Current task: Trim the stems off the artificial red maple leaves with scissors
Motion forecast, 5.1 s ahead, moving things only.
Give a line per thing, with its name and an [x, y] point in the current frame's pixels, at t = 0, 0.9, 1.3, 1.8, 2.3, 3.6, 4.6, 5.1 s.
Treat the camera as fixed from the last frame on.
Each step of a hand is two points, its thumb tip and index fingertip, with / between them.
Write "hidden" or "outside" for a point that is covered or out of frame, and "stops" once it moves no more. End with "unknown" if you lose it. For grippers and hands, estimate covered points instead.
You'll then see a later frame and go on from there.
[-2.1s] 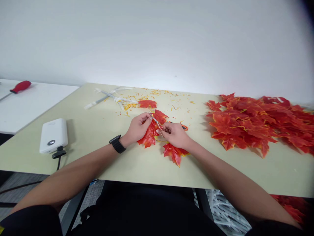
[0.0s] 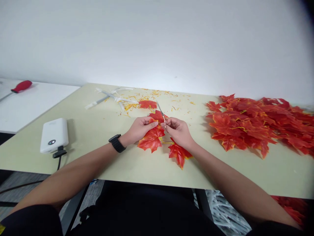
small metal scissors: [163, 117] [159, 122] [158, 122] [158, 122] [158, 122] [158, 123] [169, 113] [176, 110]
red maple leaf sprig with yellow stem: [154, 137] [152, 132] [151, 133] [151, 134] [152, 134] [151, 135] [153, 132] [159, 125]
left hand: [160, 123]/[158, 127] [153, 116]/[154, 120] [153, 117]/[154, 121] [153, 117]/[153, 121] [153, 117]/[154, 122] [154, 118]/[154, 123] [156, 117]/[155, 121] [155, 114]/[152, 111]
right hand: [163, 125]/[169, 129] [161, 130]/[168, 132] [161, 131]/[166, 134] [161, 131]/[166, 134] [161, 131]/[166, 134] [161, 132]/[167, 135] [165, 118]/[167, 126] [168, 118]/[171, 123]

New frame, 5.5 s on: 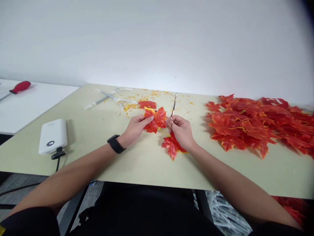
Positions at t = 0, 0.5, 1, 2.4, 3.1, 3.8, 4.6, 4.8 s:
small metal scissors: [173, 112] [164, 119] [159, 122] stops
red maple leaf sprig with yellow stem: [157, 123] [154, 124] [151, 126] [151, 129] stops
right hand: [165, 121]/[170, 125] [160, 124]/[170, 130] [157, 129]/[169, 134] [159, 132]/[166, 135] stops

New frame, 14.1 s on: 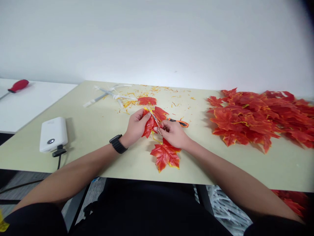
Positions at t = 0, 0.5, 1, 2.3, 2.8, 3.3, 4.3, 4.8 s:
small metal scissors: [156, 121] [156, 120] [156, 120] [157, 120] [162, 119] [159, 120] stops
left hand: [152, 113]/[151, 118] [151, 112]/[148, 117] [151, 113]/[148, 118] [151, 113]/[149, 118] [151, 112]/[148, 118] [147, 110]/[145, 115] [150, 113]/[149, 118] [150, 113]/[149, 119]
right hand: [156, 129]/[165, 132] [157, 129]/[165, 133] [157, 129]/[165, 133] [158, 127]/[166, 132] [158, 121]/[168, 129] [157, 127]/[167, 135] [160, 129]/[167, 132] [160, 129]/[167, 133]

